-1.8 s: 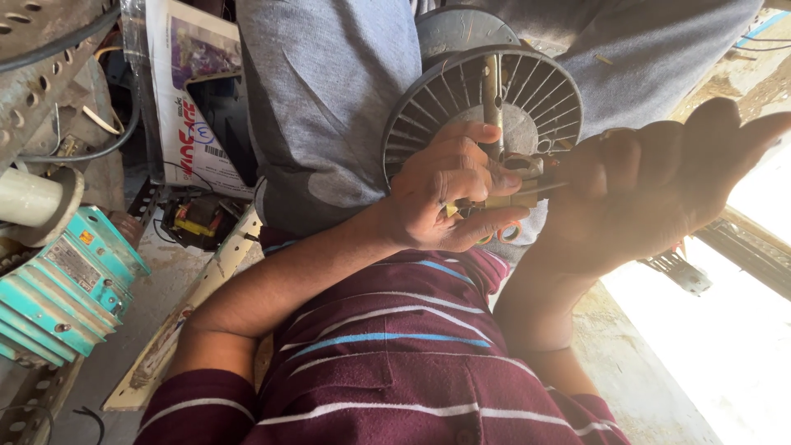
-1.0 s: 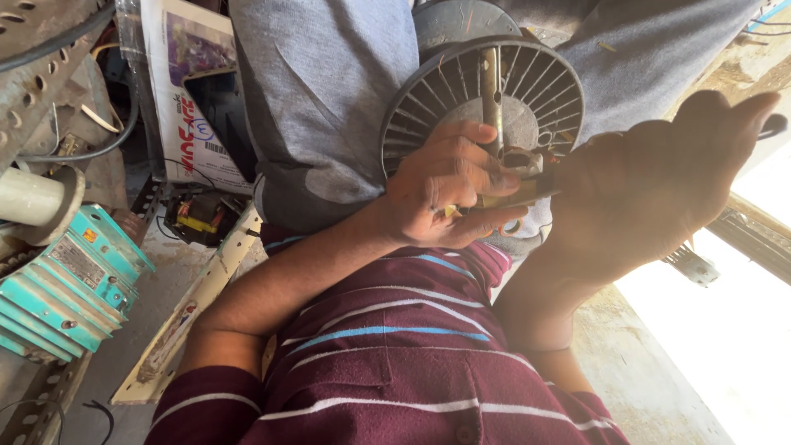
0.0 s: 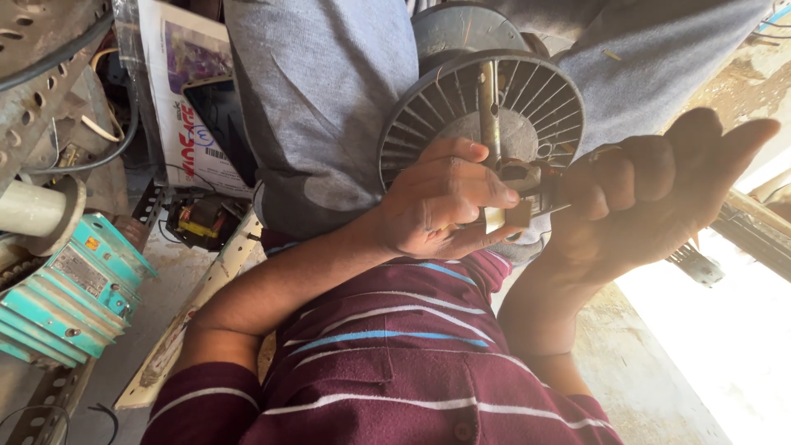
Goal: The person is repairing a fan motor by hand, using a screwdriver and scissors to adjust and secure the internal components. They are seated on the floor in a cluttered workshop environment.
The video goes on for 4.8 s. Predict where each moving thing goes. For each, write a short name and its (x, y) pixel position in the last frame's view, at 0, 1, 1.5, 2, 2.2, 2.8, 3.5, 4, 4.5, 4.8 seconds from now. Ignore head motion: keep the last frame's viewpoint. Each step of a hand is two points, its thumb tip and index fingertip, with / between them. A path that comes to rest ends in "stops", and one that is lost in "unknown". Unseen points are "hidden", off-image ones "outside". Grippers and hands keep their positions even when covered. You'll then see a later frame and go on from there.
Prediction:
fan motor with metal shaft and copper windings: (501, 192) (497, 194) (492, 199) (511, 243) (511, 246) (485, 236) (505, 286) (500, 287) (493, 274) (494, 263)
blue-handled screwdriver: (564, 206) (556, 213) (552, 188) (670, 120) (560, 142) (537, 157) (549, 157) stops
left hand: (517, 231)/(468, 214) (514, 232)/(454, 210) (507, 220)/(456, 193) (512, 278)/(495, 262) (499, 261)/(510, 266) (472, 250)/(441, 181) (486, 283)/(481, 270) (475, 286)/(474, 280) (481, 259)/(480, 254) (483, 241)/(483, 236)
right hand: (764, 126)/(687, 180) (750, 160)/(681, 200) (737, 176)/(673, 207) (642, 194)/(651, 181) (576, 221)/(584, 184) (530, 240)/(565, 207) (521, 297)/(540, 295) (482, 299)/(500, 289) (477, 297)/(507, 282) (478, 295)/(510, 277)

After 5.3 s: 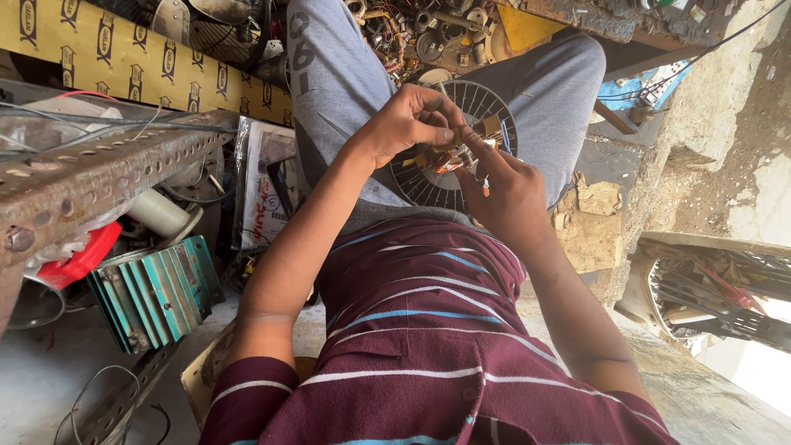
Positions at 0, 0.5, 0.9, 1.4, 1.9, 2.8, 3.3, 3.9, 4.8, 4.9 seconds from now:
fan motor with metal shaft and copper windings: (459, 142) (466, 143) (478, 141) (482, 139) (483, 140) (459, 138) (452, 139) (452, 138) (455, 145) (459, 140)
left hand: (456, 139)/(458, 128) (457, 139)/(466, 126) (458, 128)/(453, 118) (464, 138)/(466, 131) (459, 141)/(459, 140) (464, 152)/(431, 91) (466, 147)/(431, 96) (469, 146)/(436, 106) (462, 122)/(463, 114) (464, 122)/(464, 114)
right hand: (458, 171)/(463, 125) (495, 203)/(504, 192) (529, 184)/(547, 160) (524, 179)/(542, 155) (527, 177)/(543, 156) (469, 155)/(451, 130) (471, 145)/(455, 132) (462, 149)/(451, 139) (469, 147)/(459, 135) (468, 144)/(457, 130)

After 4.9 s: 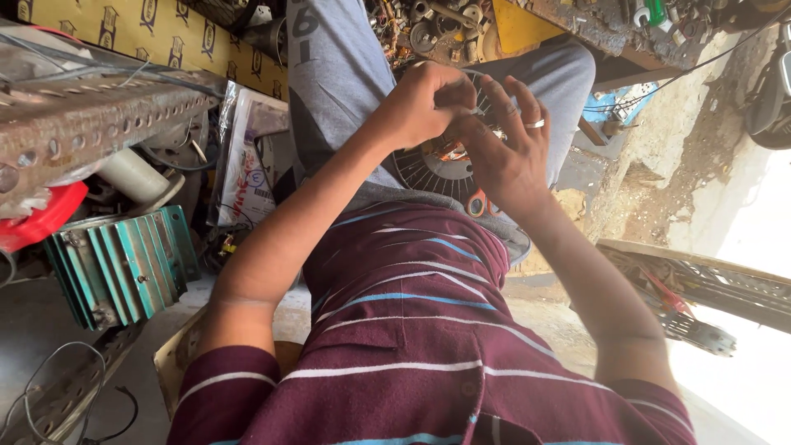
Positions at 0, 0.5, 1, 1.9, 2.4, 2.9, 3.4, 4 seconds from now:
fan motor with metal shaft and copper windings: (460, 133) (465, 134) (457, 135) (463, 130) (461, 118) (457, 117) stops
blue-handled screwdriver: hidden hidden hidden hidden (613, 144) (558, 90) (544, 33) (540, 61)
left hand: (466, 116)/(467, 109) (468, 115)/(474, 109) (462, 113)/(465, 109) (460, 107)/(456, 103) (467, 126)/(448, 85) (466, 124)/(444, 87) (467, 122)/(446, 120) (467, 123)/(447, 126)
right hand: (467, 139)/(460, 122) (456, 158)/(462, 122) (458, 146)/(458, 128) (498, 164)/(526, 135) (576, 162)/(593, 130) (510, 96)/(530, 86) (523, 47)/(532, 32) (517, 78)/(535, 51)

